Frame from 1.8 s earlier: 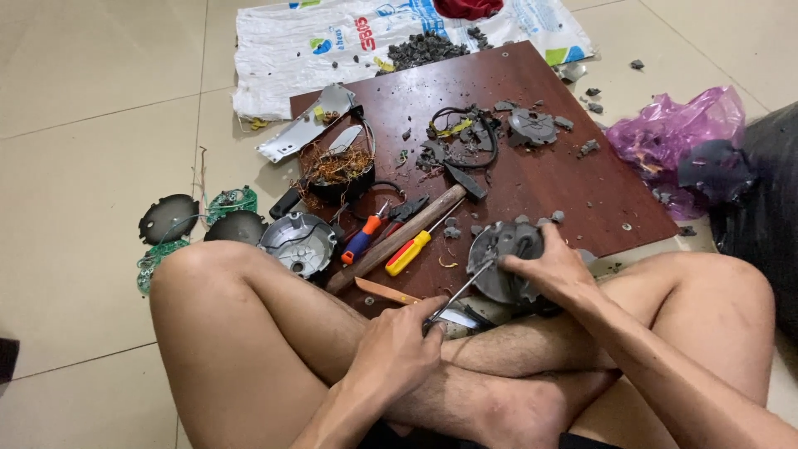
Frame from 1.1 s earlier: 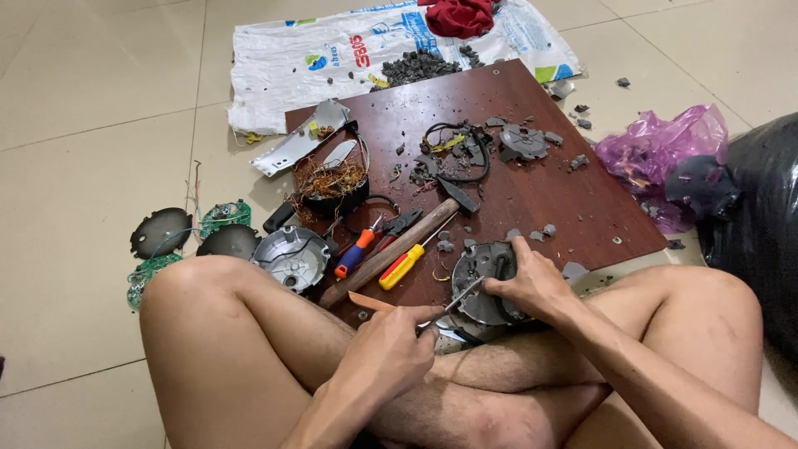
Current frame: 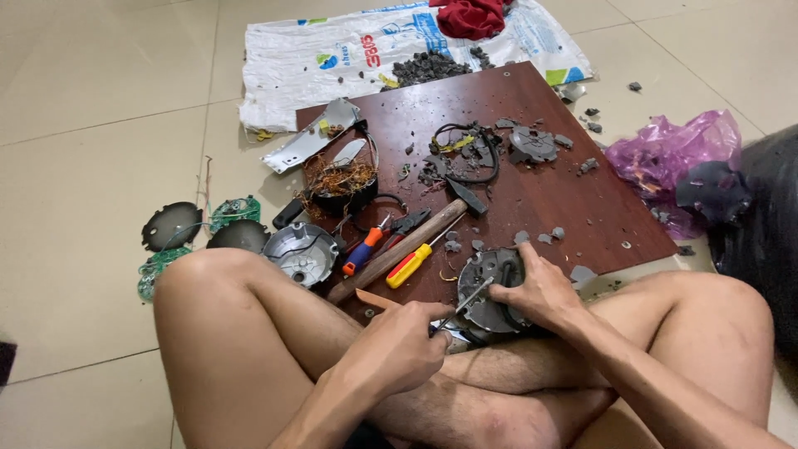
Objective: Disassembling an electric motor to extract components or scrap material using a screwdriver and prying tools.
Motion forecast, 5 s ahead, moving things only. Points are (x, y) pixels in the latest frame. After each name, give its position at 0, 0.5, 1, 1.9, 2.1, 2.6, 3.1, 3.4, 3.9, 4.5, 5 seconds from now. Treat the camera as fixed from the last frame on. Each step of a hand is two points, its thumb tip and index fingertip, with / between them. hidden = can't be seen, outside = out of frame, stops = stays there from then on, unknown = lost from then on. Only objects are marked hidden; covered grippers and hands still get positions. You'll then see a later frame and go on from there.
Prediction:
blue-handled screwdriver: (446, 319) (437, 315) (454, 316) (482, 317) (485, 310) (447, 291) (430, 300) (431, 299) (431, 296) (431, 293) (437, 293)
left hand: (438, 340)/(447, 321) (430, 328)/(439, 319) (456, 304)/(458, 313) (477, 340)/(481, 327) (474, 356)/(478, 329) (454, 311)/(464, 297) (427, 312)/(437, 311) (436, 302)/(436, 295) (427, 310)/(435, 295) (423, 301)/(432, 291) (432, 303)/(443, 296)
right hand: (496, 294)/(516, 250) (495, 293)/(514, 265) (485, 291)/(510, 257) (506, 284)/(526, 273) (505, 281)/(526, 275) (486, 286)/(510, 266) (473, 304)/(493, 271) (474, 301)/(495, 271) (483, 296)/(501, 272) (488, 290)/(508, 272) (490, 290)/(511, 275)

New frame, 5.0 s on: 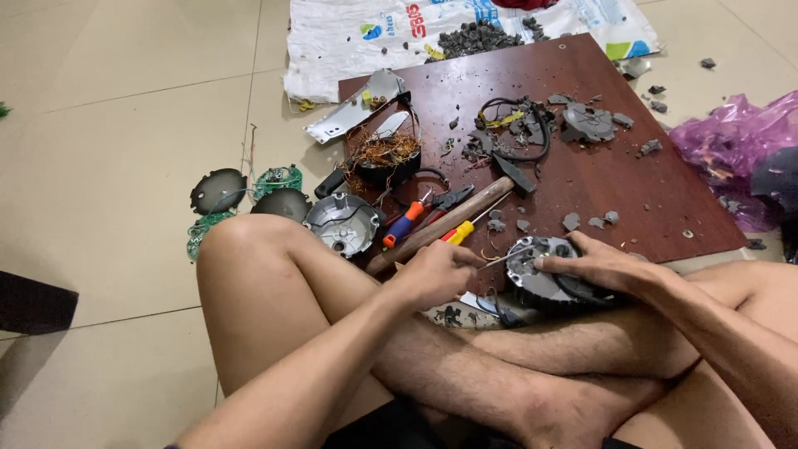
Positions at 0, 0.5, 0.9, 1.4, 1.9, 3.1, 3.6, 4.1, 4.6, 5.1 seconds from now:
round grey motor housing with black cable: (550, 274) (547, 270) (543, 271) (556, 270) (549, 262) (583, 279) (543, 274) (541, 276) (557, 280) (555, 276)
left hand: (475, 276)/(487, 269) (480, 268)/(486, 262) (480, 280)/(490, 283) (518, 264)/(516, 271) (522, 302)/(516, 311) (561, 273)/(541, 283) (488, 285)/(486, 266) (468, 282)/(466, 280) (550, 272)/(516, 258) (499, 214)/(487, 206)
right hand: (534, 267)/(556, 254) (536, 252)/(560, 235) (526, 276)/(560, 234) (534, 273)/(561, 235) (538, 268)/(572, 224) (549, 284)/(561, 240) (536, 283)/(563, 241) (528, 282)/(557, 241) (534, 284)/(557, 240) (543, 283)/(563, 239)

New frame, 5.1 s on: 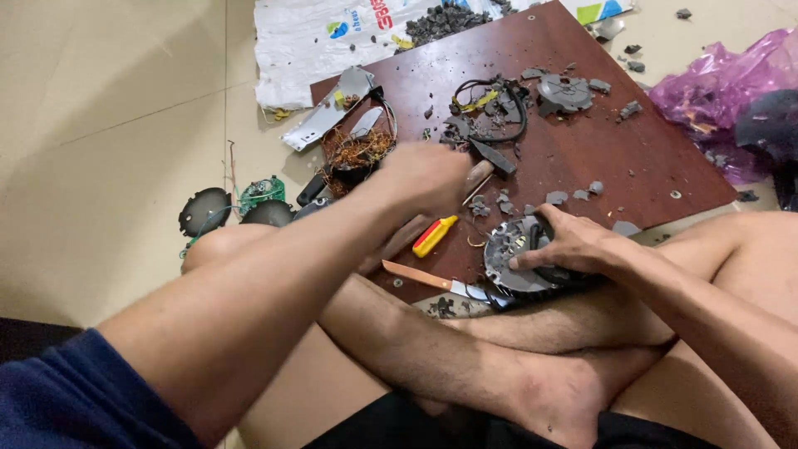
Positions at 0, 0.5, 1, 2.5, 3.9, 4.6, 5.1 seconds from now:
round grey motor housing with black cable: (526, 257) (521, 255) (519, 256) (526, 256) (513, 253) stops
blue-handled screwdriver: hidden hidden hidden hidden hidden (435, 261) (436, 243)
left hand: (455, 203)/(446, 195) (429, 217)/(478, 163) (435, 225)/(437, 233) (482, 244)/(466, 244) (447, 264)/(448, 277) (424, 286)/(433, 277) (412, 266)/(423, 261)
right hand: (512, 265)/(532, 218) (507, 264)/(530, 217) (506, 262)/(529, 218) (504, 261)/(528, 219) (501, 254)/(529, 219) (491, 262)/(524, 224) (526, 253)/(527, 210)

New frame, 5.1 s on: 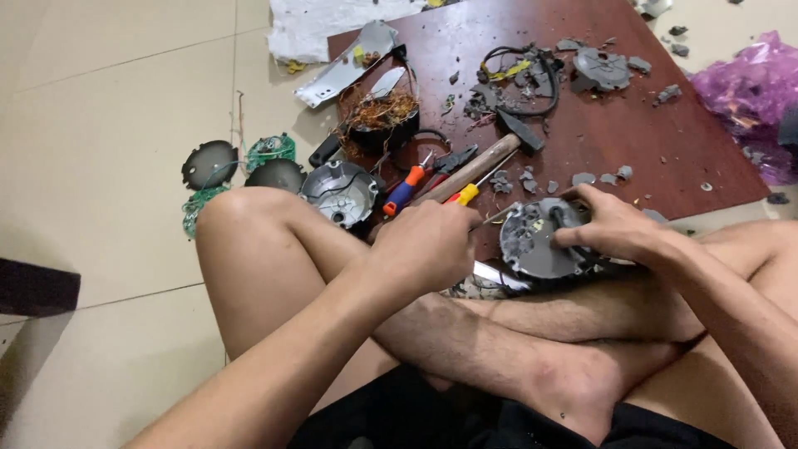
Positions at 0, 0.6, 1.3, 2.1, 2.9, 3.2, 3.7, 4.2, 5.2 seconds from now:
round grey motor housing with black cable: (544, 239) (546, 215) (548, 233) (553, 223) (559, 241) (558, 240) (562, 237) stops
blue-handled screwdriver: (481, 224) (486, 251) (479, 254) (487, 243) (472, 256) (495, 286) (495, 268) (517, 287) (499, 263)
left hand: (455, 246)/(464, 242) (476, 259)/(491, 264) (464, 269)/(467, 273) (471, 263)/(466, 272) (441, 258)/(475, 262) (485, 307)/(495, 293) (472, 315)/(475, 310) (510, 286)/(511, 271) (484, 286)/(497, 268)
right hand: (562, 242)/(565, 199) (538, 224)/(587, 190) (527, 228)/(550, 188) (542, 208)/(570, 204) (543, 230)/(558, 215) (542, 227)/(562, 217) (544, 226)/(567, 192) (544, 218)/(560, 201) (550, 219)/(568, 203)

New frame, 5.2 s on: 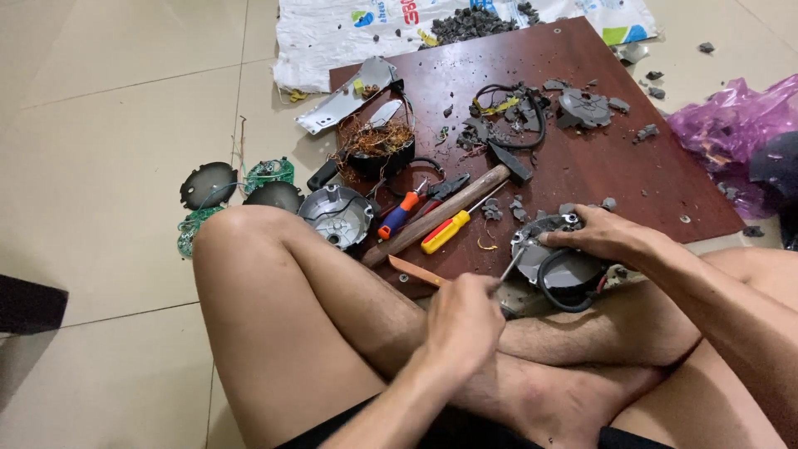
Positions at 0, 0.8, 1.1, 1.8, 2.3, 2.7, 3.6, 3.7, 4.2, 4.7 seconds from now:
blue-handled screwdriver: (499, 282) (485, 277) (469, 267) (482, 282) (498, 273) (513, 295) (505, 296) (505, 296) (505, 296) (496, 284)
left hand: (485, 303)/(497, 286) (482, 269)/(492, 261) (471, 281)/(481, 259) (462, 297)/(477, 303) (478, 281)/(476, 284) (505, 331)/(506, 329) (495, 304)/(509, 293) (496, 304)/(507, 294) (496, 303)/(508, 293) (489, 291)/(494, 288)
right hand: (546, 242)/(562, 227) (541, 244)/(561, 208) (519, 259)/(547, 222) (548, 248)/(559, 210) (544, 247)/(555, 231) (553, 245)/(562, 231) (535, 248)/(562, 208) (532, 245)/(564, 208) (536, 239)/(564, 210) (535, 240)/(560, 214)

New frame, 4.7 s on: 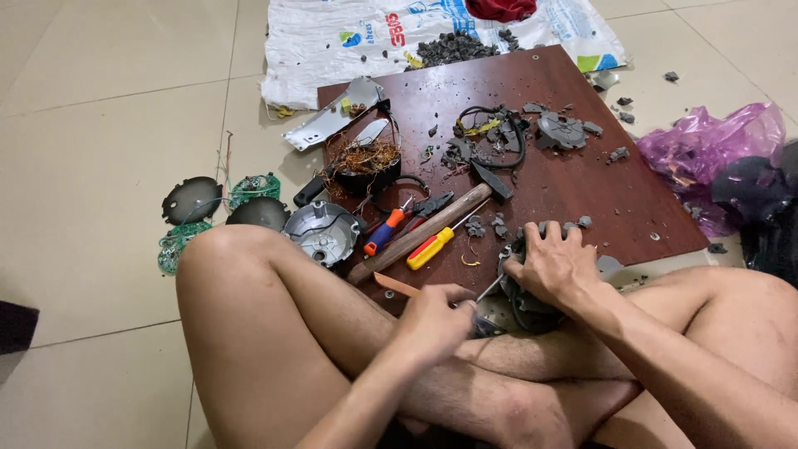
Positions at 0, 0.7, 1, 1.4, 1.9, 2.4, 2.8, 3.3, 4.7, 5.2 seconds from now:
blue-handled screwdriver: (474, 302) (444, 287) (445, 288) (445, 289) (449, 302) (456, 294) (471, 302) (489, 312) (465, 284) (482, 287)
left hand: (467, 309)/(472, 305) (444, 280)/(443, 270) (445, 280)/(443, 270) (446, 282)/(446, 274) (450, 323)/(466, 306) (453, 307)/(458, 312) (476, 280)/(464, 286) (487, 339)/(496, 338) (447, 304)/(447, 314) (465, 303)/(454, 318)
right hand: (510, 257)/(533, 232) (524, 253)/(530, 233) (515, 258)/(525, 240) (500, 258)/(513, 240) (515, 282)/(538, 233) (524, 291)/(535, 232) (529, 297)/(536, 237) (538, 285)/(550, 242) (533, 300)/(525, 232) (536, 299)/(529, 234)

